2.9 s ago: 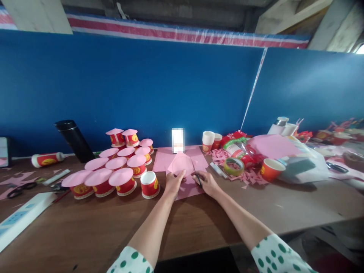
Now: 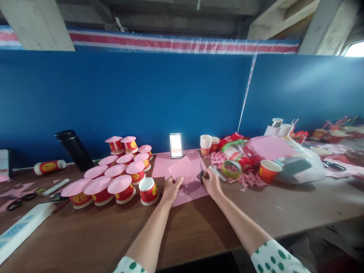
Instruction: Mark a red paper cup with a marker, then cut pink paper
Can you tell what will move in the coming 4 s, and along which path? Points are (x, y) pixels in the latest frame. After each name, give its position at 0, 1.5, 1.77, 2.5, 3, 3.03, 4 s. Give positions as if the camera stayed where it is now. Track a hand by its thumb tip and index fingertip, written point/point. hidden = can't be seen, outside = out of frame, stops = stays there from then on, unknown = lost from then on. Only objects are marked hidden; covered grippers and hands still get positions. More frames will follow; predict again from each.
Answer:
right hand: (201, 175)/(205, 178) (201, 176)/(203, 177) (200, 175)/(202, 174) (199, 176)/(200, 170) stops

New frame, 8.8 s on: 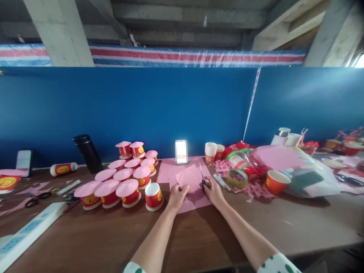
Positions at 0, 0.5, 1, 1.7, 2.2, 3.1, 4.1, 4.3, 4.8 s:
black-handled scissors: (203, 180) (202, 180) (201, 180) (201, 183) (200, 183) (200, 183) (201, 183) (199, 184) (198, 187)
right hand: (202, 184)/(203, 178) (202, 184)/(203, 179) (201, 184)/(202, 179) (198, 186)/(198, 179) (197, 187)/(198, 180) (197, 187)/(198, 181) (198, 186)/(197, 182) (196, 188)/(195, 183) (195, 191)/(194, 185)

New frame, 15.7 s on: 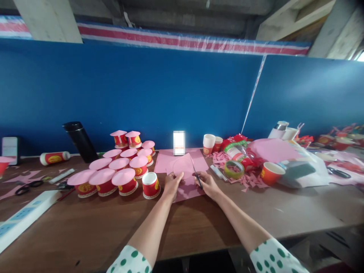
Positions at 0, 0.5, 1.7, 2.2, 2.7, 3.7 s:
black-handled scissors: (197, 176) (197, 176) (197, 175) (198, 175) (209, 170) (195, 174)
left hand: (183, 172)/(183, 175) (184, 172)/(183, 176) (184, 172)/(183, 176) (180, 169)/(177, 173) (180, 167)/(178, 170) (185, 169)/(187, 166)
right hand: (193, 178)/(192, 175) (194, 179)/(193, 175) (193, 179)/(192, 176) (194, 178)/(194, 173) (207, 166)/(205, 166) (197, 178)/(198, 176)

